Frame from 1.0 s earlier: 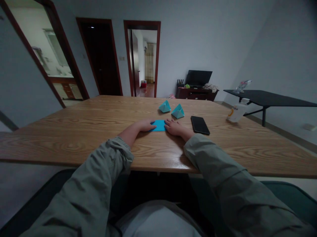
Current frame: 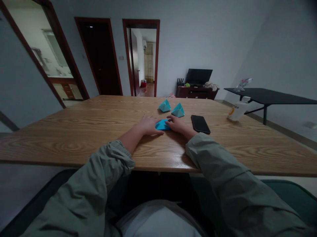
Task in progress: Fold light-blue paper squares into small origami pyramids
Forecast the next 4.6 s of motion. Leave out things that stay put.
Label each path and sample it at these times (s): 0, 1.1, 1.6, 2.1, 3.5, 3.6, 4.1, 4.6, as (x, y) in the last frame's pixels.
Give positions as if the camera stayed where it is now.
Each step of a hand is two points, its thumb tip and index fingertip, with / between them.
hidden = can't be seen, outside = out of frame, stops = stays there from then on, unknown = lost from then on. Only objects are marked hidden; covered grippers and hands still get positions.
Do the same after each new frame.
blue origami paper sheet: (161, 125) (159, 110) (158, 124) (159, 125) stops
left hand: (163, 133)/(162, 121) (147, 103)/(149, 104) (146, 120)/(145, 115) (148, 125)/(154, 117) (155, 135)/(159, 127) (154, 135)/(159, 126) (150, 135)/(157, 126) (147, 136)/(156, 126)
right hand: (166, 122)/(167, 118) (168, 114)/(171, 110) (170, 120)/(170, 118) (170, 121)/(166, 119) (163, 135)/(159, 124) (163, 136)/(160, 124) (165, 135)/(161, 125) (170, 134)/(165, 125)

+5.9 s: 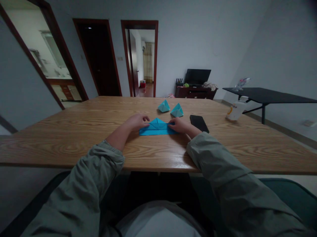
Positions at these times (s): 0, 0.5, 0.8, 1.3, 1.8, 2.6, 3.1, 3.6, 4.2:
left hand: (149, 125)/(149, 121) (151, 129)/(151, 124) (149, 129)/(152, 125) (147, 131)/(150, 126) (145, 128)/(151, 125) (147, 129)/(153, 125) (151, 127)/(157, 123) stops
right hand: (169, 126)/(169, 127) (169, 126)/(169, 126) (169, 127)/(169, 126) (170, 127)/(169, 126) (170, 127)/(169, 125) (169, 127)/(165, 122) (167, 128)/(164, 124) (166, 127)/(163, 124) (172, 124)/(172, 122)

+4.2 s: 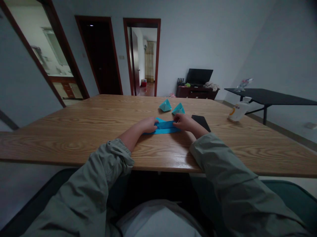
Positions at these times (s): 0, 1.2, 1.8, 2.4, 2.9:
left hand: (156, 127)/(159, 124) (149, 130)/(149, 125) (149, 125)/(147, 123) (150, 128)/(147, 126) (155, 127)/(150, 123)
right hand: (175, 124)/(175, 121) (174, 126)/(173, 123) (172, 127)/(174, 124) (173, 128)/(174, 125) (168, 126)/(171, 123)

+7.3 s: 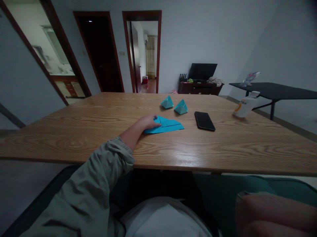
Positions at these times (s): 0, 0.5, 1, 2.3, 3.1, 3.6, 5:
blue origami paper sheet: (164, 125) (165, 125) (164, 125) (165, 109) (163, 123) (163, 125) (163, 120)
left hand: (161, 125)/(157, 118) (161, 125)/(158, 118) (158, 122)/(156, 115) (156, 109)/(154, 107) (147, 123)/(152, 121) (146, 130)/(151, 123) (150, 123)/(148, 119)

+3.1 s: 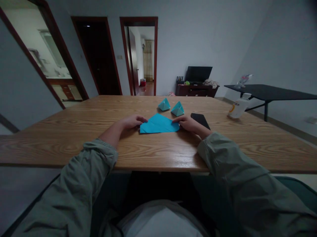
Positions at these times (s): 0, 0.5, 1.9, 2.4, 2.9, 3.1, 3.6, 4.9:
blue origami paper sheet: (159, 124) (158, 127) (159, 122) (159, 123) (159, 124) (158, 124) (157, 122) (161, 115)
left hand: (143, 125)/(148, 123) (141, 132)/(147, 125) (146, 125)/(144, 121) (146, 127)/(144, 124) (147, 126)/(149, 125) (150, 129)/(149, 127) (146, 126)/(150, 123) (159, 118)/(158, 107)
right hand: (180, 123)/(173, 123) (175, 129)/(172, 127) (175, 127)/(175, 128) (174, 127)/(175, 128) (172, 125)/(170, 121) (168, 127)/(166, 125) (161, 128)/(162, 125) (166, 115)/(162, 113)

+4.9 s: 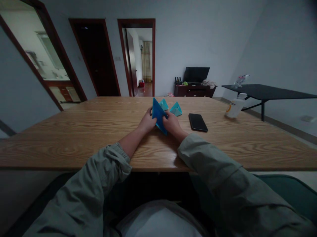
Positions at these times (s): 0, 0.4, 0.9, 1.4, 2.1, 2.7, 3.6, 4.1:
left hand: (158, 119)/(156, 108) (152, 116)/(153, 111) (148, 118)/(153, 114) (152, 117)/(150, 108) (150, 113)/(147, 104) (150, 120)/(151, 106) (150, 119)/(152, 115) (152, 115)/(151, 117)

